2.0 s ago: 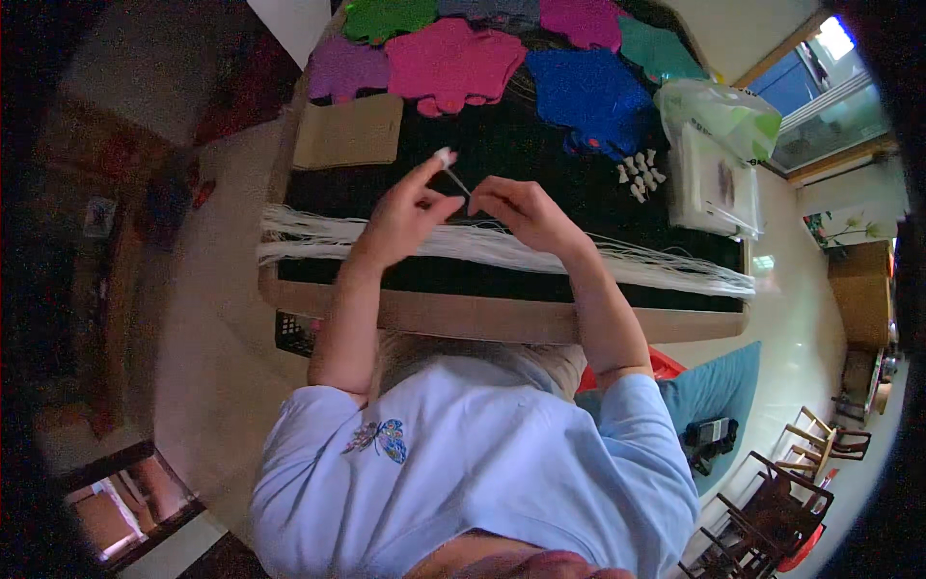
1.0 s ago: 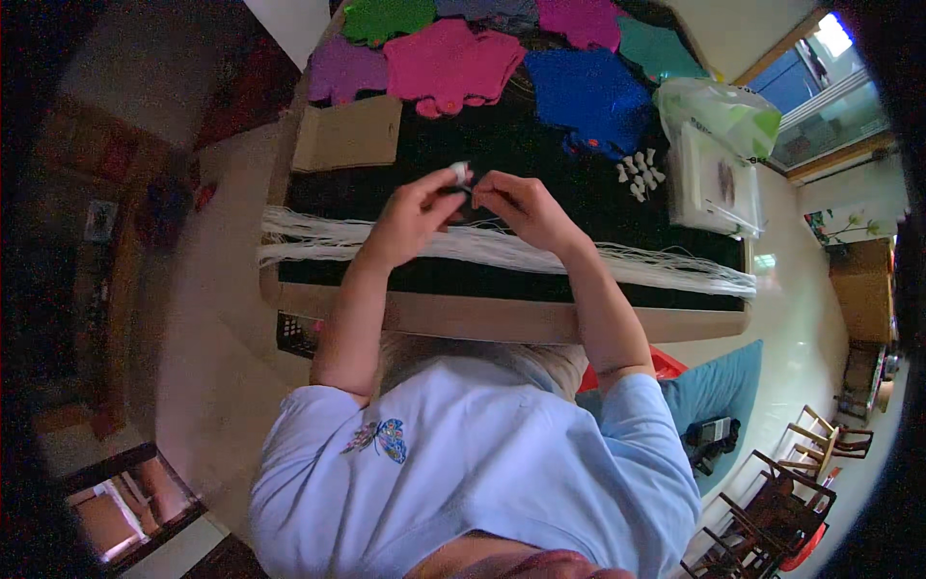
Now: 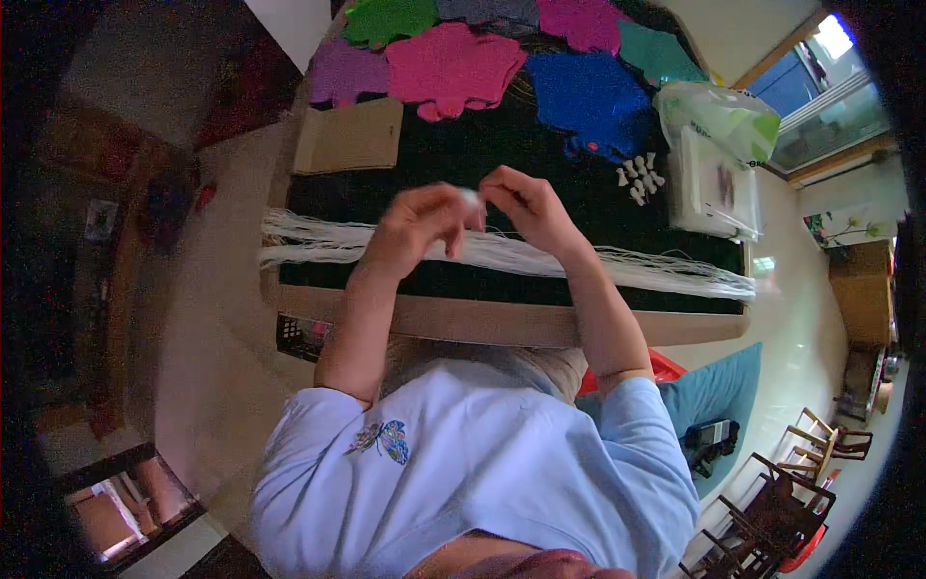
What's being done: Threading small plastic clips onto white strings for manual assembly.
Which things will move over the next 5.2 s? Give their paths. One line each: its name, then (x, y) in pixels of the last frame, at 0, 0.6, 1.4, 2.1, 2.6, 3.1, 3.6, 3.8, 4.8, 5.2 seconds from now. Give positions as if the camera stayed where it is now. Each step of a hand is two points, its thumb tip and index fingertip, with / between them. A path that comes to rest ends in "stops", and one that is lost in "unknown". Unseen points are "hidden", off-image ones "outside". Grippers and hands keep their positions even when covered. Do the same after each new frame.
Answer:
white string: (469, 200) (465, 190) (473, 206) (470, 202) (469, 210) (468, 188) (469, 176) (488, 200) (480, 175) (560, 134)
left hand: (471, 218)/(485, 198) (467, 200)/(463, 193) (477, 222)/(474, 217) (469, 208)/(459, 187) (463, 196)/(466, 219) (463, 200)/(458, 193) (465, 179)/(462, 175) (481, 211)/(480, 207) (474, 186)/(472, 179) (484, 207)/(493, 187)
right hand: (489, 193)/(483, 189) (482, 197)/(483, 188) (483, 208)/(483, 197) (480, 213)/(480, 203) (483, 212)/(483, 206) (490, 200)/(489, 199) (480, 203)/(478, 196) (488, 197)/(486, 191) (488, 186)/(486, 188) (566, 139)/(562, 136)

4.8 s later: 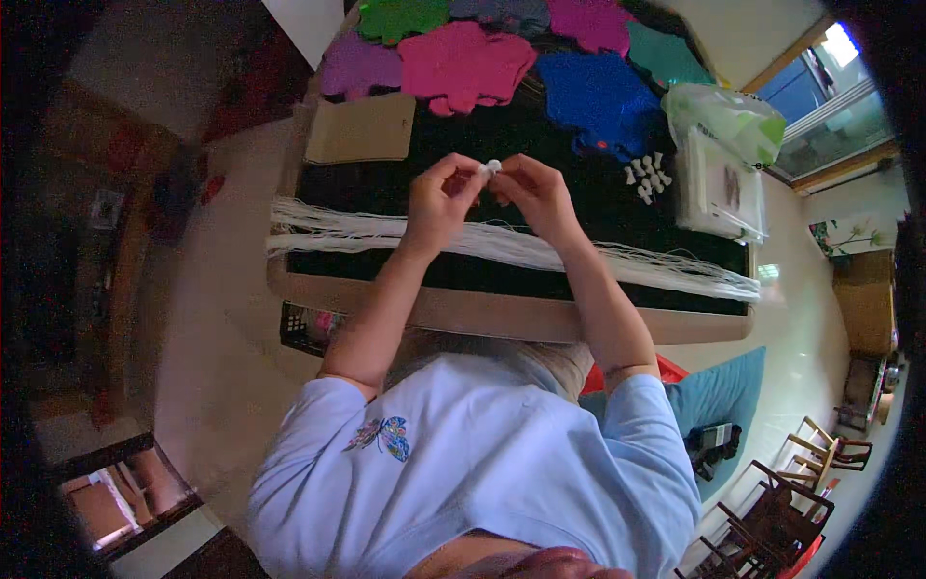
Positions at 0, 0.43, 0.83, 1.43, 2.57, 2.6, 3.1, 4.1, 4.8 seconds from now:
white string: (491, 168) (569, 130) hidden hidden (662, 203) stops
white string: hidden hidden hidden hidden hidden hidden (423, 165) (514, 198) (508, 186)
left hand: (484, 180)/(482, 173) (493, 201)/(503, 181) (469, 207)/(480, 195) (492, 214)/(492, 213) (508, 182)/(518, 161) (504, 180)/(511, 157) (300, 139)/(311, 137) (498, 201)/(493, 195) (499, 188)/(497, 176)
right hand: (498, 180)/(495, 182) (574, 135)/(570, 133) (667, 186)/(667, 183) (649, 190)/(645, 185) (507, 166)/(490, 160) (509, 166)/(490, 161) (498, 192)/(493, 192) (548, 157)/(538, 162) (529, 181)/(531, 177)

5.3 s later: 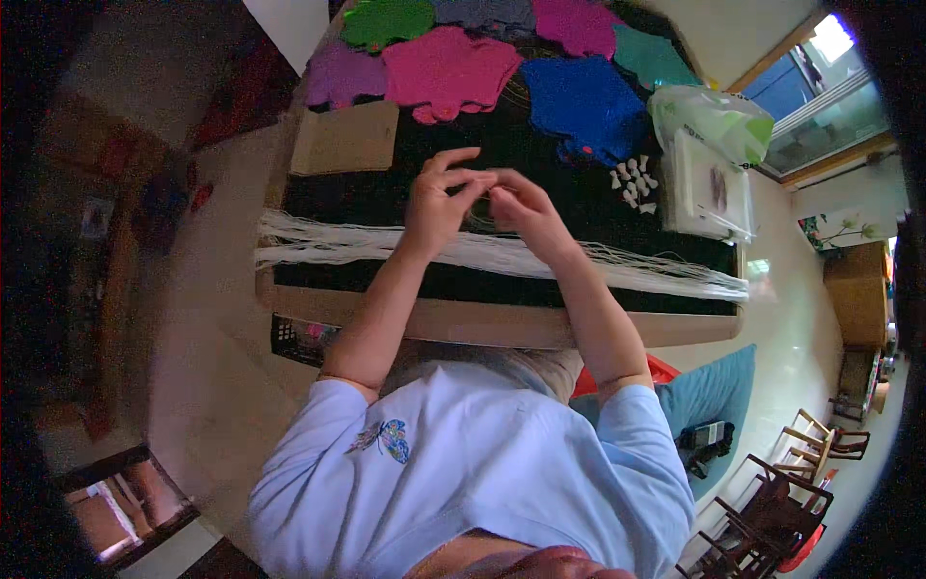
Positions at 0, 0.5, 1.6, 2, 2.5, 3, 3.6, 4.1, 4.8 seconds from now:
white string: (483, 200) (472, 206) (489, 214) (504, 229) (506, 183) (495, 151) (534, 185) (521, 183) (483, 216)
left hand: (481, 183)/(483, 175) (473, 184)/(484, 182) (469, 183)/(467, 167) (504, 209)/(505, 177) (484, 188)/(500, 202) (371, 165)/(395, 165) (537, 240)/(514, 216) (501, 199)/(504, 219) (462, 186)/(480, 206)
right hand: (500, 183)/(484, 171) (488, 199)/(480, 210) (524, 182)/(513, 181) (502, 197)/(497, 193) (521, 173)/(511, 176) (555, 155)/(542, 158) (571, 148)/(559, 148) (563, 154)/(562, 136) (497, 212)/(488, 210)

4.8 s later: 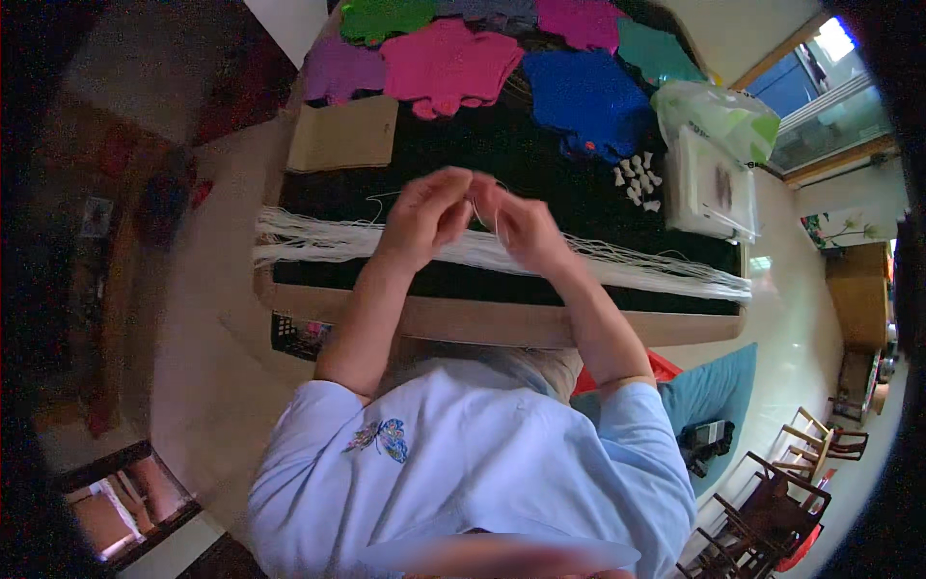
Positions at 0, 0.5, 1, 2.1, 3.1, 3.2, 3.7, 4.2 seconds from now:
white string: (485, 214) (477, 209) (463, 198) (473, 214) (462, 185) (471, 192) (464, 176) (462, 194)
left hand: (463, 184)/(482, 204) (470, 199)/(468, 225) (438, 176)/(462, 180) (464, 204)/(472, 216) (457, 186)/(476, 209) (455, 182)/(472, 208) (460, 187)/(474, 200) (454, 199)/(475, 208)

